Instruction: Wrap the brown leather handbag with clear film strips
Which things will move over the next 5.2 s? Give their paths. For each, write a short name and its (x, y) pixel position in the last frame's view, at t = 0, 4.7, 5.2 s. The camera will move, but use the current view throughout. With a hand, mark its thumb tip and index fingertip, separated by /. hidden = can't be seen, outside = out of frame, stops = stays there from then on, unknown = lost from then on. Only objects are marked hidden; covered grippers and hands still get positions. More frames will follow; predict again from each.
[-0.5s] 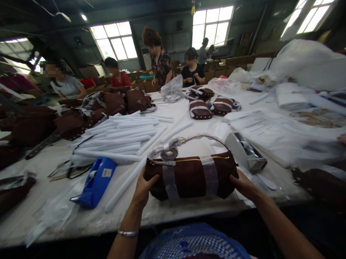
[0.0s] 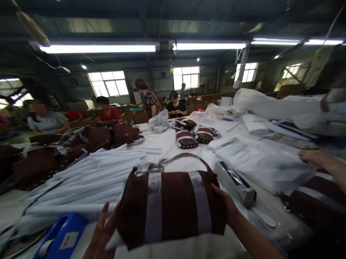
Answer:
brown handbag wrapped with two film strips: (173, 205) (191, 131) (191, 131)

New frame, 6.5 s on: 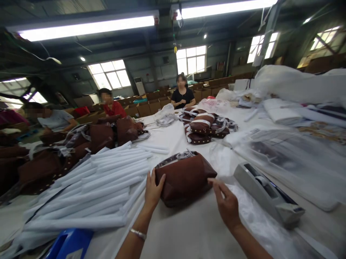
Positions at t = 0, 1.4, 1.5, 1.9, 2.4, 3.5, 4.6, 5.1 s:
brown leather handbag: (185, 178) (196, 253) (193, 248) (190, 244) (190, 236) (189, 227) (187, 213) (187, 209)
left hand: (164, 174)/(156, 168) outside outside outside outside/(183, 258) (171, 258)/(184, 249) (176, 234)/(170, 217) (176, 234)/(172, 215)
right hand: (211, 185)/(208, 179) outside/(204, 255) outside/(204, 256) outside/(197, 258) outside/(192, 255) (217, 252)/(202, 248) (186, 234)/(178, 219) unknown

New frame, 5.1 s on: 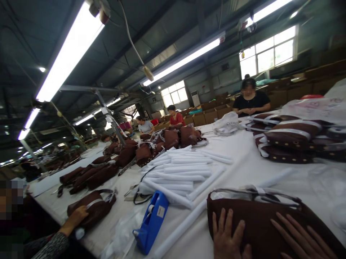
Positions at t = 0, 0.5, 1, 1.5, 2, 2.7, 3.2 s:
brown leather handbag: (265, 227) (277, 243) (263, 233) (255, 238) (278, 252) outside outside
left hand: (247, 249)/(242, 223) (276, 254)/(268, 219) (260, 241)/(260, 219) (244, 237)/(242, 216) unknown

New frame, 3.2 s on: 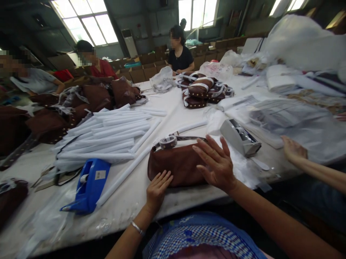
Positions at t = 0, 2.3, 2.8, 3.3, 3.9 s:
brown leather handbag: (181, 165) hidden (185, 155) (186, 161) (184, 163)

